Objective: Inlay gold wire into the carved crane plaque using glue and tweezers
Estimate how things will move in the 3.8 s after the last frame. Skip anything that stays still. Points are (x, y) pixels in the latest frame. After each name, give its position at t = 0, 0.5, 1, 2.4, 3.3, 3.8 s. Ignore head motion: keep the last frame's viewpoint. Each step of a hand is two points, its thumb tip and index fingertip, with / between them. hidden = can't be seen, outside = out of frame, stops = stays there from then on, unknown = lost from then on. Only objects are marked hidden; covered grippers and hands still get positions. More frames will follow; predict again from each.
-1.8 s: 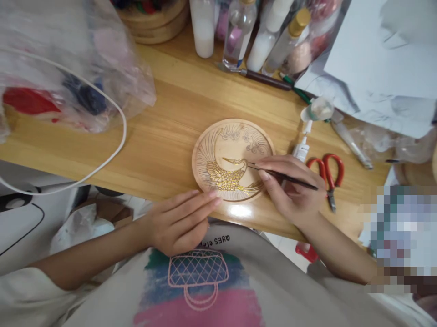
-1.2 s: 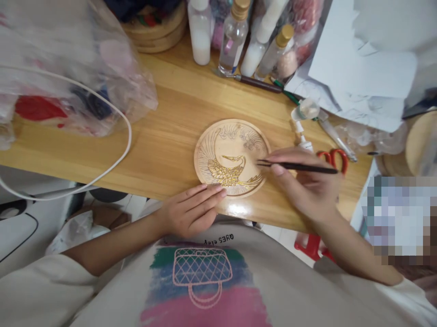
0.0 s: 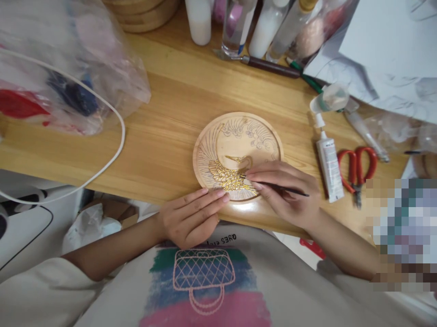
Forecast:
black tweezers: (274, 185) (275, 186) (273, 189) (277, 182) (274, 189) (266, 204)
right hand: (256, 184)/(245, 181) (256, 185)/(245, 182) (254, 188)/(244, 184) (254, 184)/(247, 184) (254, 188)/(244, 184) (253, 197)/(240, 190)

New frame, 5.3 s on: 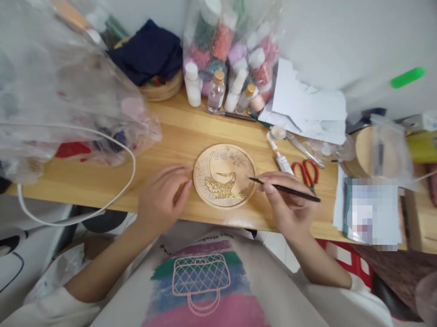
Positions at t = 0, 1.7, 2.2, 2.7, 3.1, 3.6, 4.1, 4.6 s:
black tweezers: (285, 189) (301, 198) (289, 185) (276, 181) (270, 178) (269, 177) stops
thin gold wire piece: hidden (136, 224) hidden hidden hidden hidden hidden (240, 127)
left hand: (187, 184)/(193, 185) (135, 226)/(134, 233) unknown
right hand: (264, 185)/(260, 183) (284, 190)/(284, 185) (277, 182)/(273, 176) (271, 176)/(264, 170) (267, 173)/(259, 166) (270, 174)/(257, 164) (252, 204)/(253, 185) (238, 213)/(243, 195)

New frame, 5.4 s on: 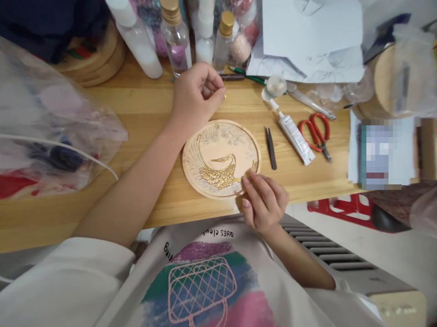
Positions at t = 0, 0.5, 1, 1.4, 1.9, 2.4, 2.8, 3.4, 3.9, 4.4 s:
right hand: (245, 200)/(245, 177) (246, 197)/(243, 180) (245, 197)/(257, 169) (244, 199)/(272, 167) (241, 198)/(258, 161) (254, 196)/(278, 161) (248, 195)/(268, 160) (244, 208)/(263, 170) (245, 215)/(262, 174) (244, 217)/(254, 182)

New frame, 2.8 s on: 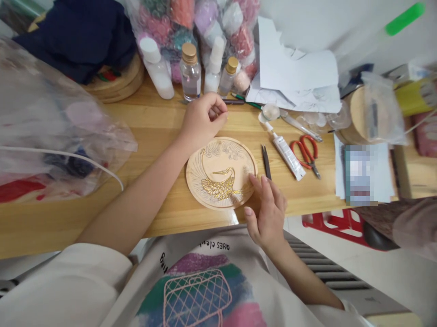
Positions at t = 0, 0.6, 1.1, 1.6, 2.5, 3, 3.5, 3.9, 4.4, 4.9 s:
right hand: (246, 207)/(265, 175) (243, 219)/(260, 183) (243, 226)/(259, 188) (242, 228)/(252, 194) (242, 237)/(243, 200) (254, 229)/(247, 197) (251, 228)/(245, 197) (247, 233)/(241, 199) (231, 239)/(222, 205) (222, 235)/(213, 199)

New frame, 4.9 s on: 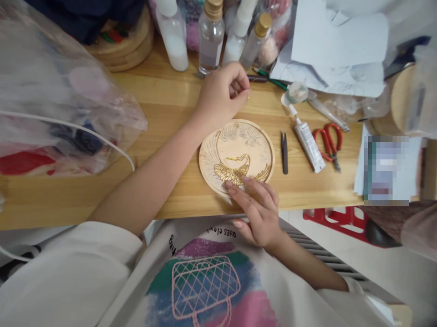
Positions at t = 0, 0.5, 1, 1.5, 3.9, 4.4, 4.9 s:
left hand: (244, 95)/(244, 94) (245, 96)/(245, 95) (245, 96)/(246, 94) (245, 97)/(246, 95) (244, 96)/(245, 93) (243, 96)/(244, 91) (254, 83)/(240, 84)
right hand: (236, 223)/(228, 186) (226, 216)/(220, 180) (220, 205)/(217, 171) (223, 200)/(224, 164) (205, 226)/(205, 220) (242, 194)/(264, 141) (245, 167)/(261, 123)

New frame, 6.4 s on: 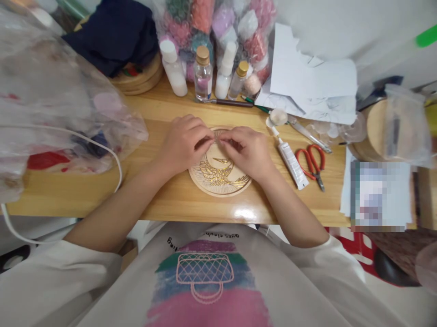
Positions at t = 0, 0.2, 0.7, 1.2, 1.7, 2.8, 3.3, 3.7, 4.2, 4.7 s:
thin gold wire piece: (216, 139) (217, 139) (218, 141) (218, 142) (218, 142) (219, 139) (220, 141) (219, 139) (218, 125) hidden
left hand: (215, 140)/(211, 142) (215, 140)/(212, 142) (218, 141)/(214, 144) (218, 142)/(215, 146) (218, 141)/(216, 143) (215, 138)/(217, 141) (218, 141)/(216, 143) (212, 135)/(214, 140) (206, 129)/(210, 126) (215, 140)/(213, 148)
right hand: (220, 141)/(214, 140) (219, 141)/(215, 141) (220, 143)/(215, 143) (220, 144)/(215, 145) (221, 144)/(217, 145) (223, 141)/(218, 144) (221, 143)/(221, 145) (223, 142)/(223, 143) (227, 137)/(225, 139) (218, 145)/(215, 147)

